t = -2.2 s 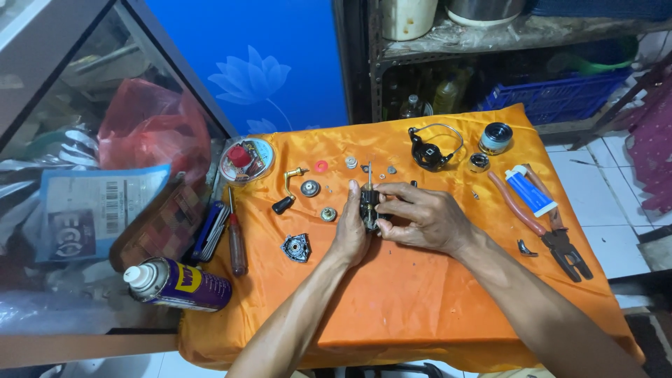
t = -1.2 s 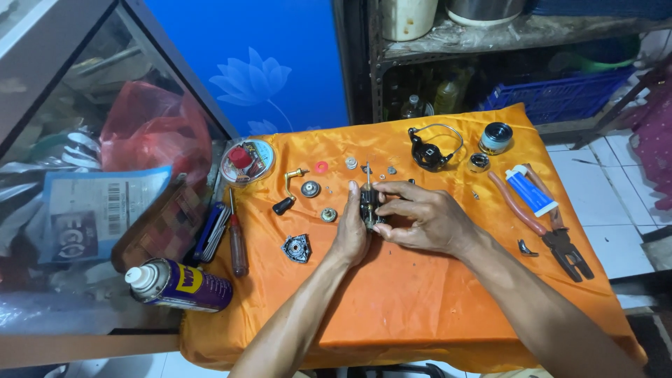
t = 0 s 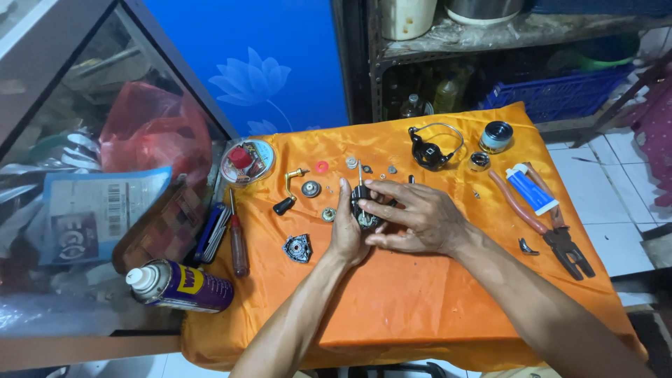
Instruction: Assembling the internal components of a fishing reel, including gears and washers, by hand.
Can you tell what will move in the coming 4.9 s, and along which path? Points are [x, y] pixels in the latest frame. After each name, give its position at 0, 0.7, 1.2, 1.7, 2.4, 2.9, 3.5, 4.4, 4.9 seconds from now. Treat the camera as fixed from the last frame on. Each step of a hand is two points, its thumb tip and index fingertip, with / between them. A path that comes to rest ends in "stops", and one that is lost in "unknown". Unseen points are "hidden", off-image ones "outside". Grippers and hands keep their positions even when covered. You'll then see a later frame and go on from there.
black fishing reel body with shaft: [364, 208] [365, 210] [365, 210] [365, 210] [365, 209] [381, 231] stops
left hand: [340, 180]/[378, 193] [345, 181]/[377, 197] [345, 183]/[381, 197] [343, 183]/[379, 198] [342, 181]/[385, 201] [365, 187]/[410, 237] [365, 184]/[406, 242] [362, 185]/[402, 240] [363, 186]/[400, 232]
right hand: [367, 238]/[361, 208] [367, 232]/[361, 210] [367, 231]/[363, 210] [368, 233]/[364, 207] [367, 232]/[363, 206] [410, 206]/[401, 191] [400, 212]/[401, 219] [401, 213]/[404, 222] [399, 213]/[408, 224]

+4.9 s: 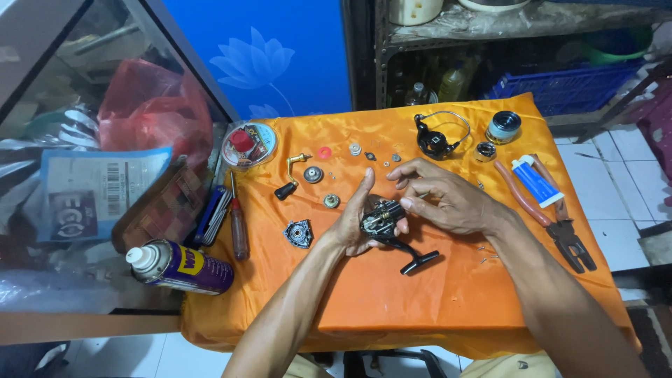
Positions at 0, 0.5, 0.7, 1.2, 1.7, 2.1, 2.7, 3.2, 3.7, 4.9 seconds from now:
black fishing reel body with shaft: [382, 219] [381, 220] [382, 220] [381, 219] [379, 216] [379, 213] [379, 197] [383, 201] [377, 198] [377, 198]
left hand: [367, 173]/[403, 221] [372, 173]/[404, 221] [372, 174]/[405, 222] [370, 174]/[405, 222] [364, 168]/[404, 225] [364, 167]/[404, 221] [359, 170]/[397, 189] [375, 174]/[398, 195] [363, 169]/[395, 185] [358, 172]/[391, 186]
right hand: [403, 201]/[412, 213] [404, 205]/[405, 208] [405, 204]/[409, 212] [404, 207]/[406, 207] [409, 197]/[410, 199] [409, 191]/[409, 195] [389, 213]/[405, 193] [390, 215]/[400, 196] [387, 210]/[390, 193] [376, 220]/[374, 203]

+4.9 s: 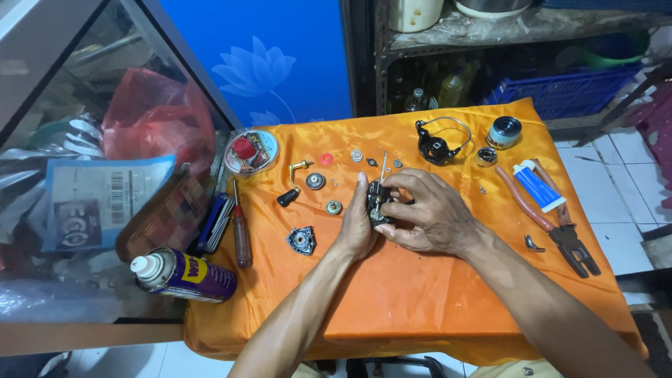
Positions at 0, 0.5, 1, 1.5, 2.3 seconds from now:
right hand: [379, 225]/[377, 208] [380, 223]/[379, 206] [380, 222]/[381, 207] [381, 221]/[380, 205] [383, 217]/[386, 184]

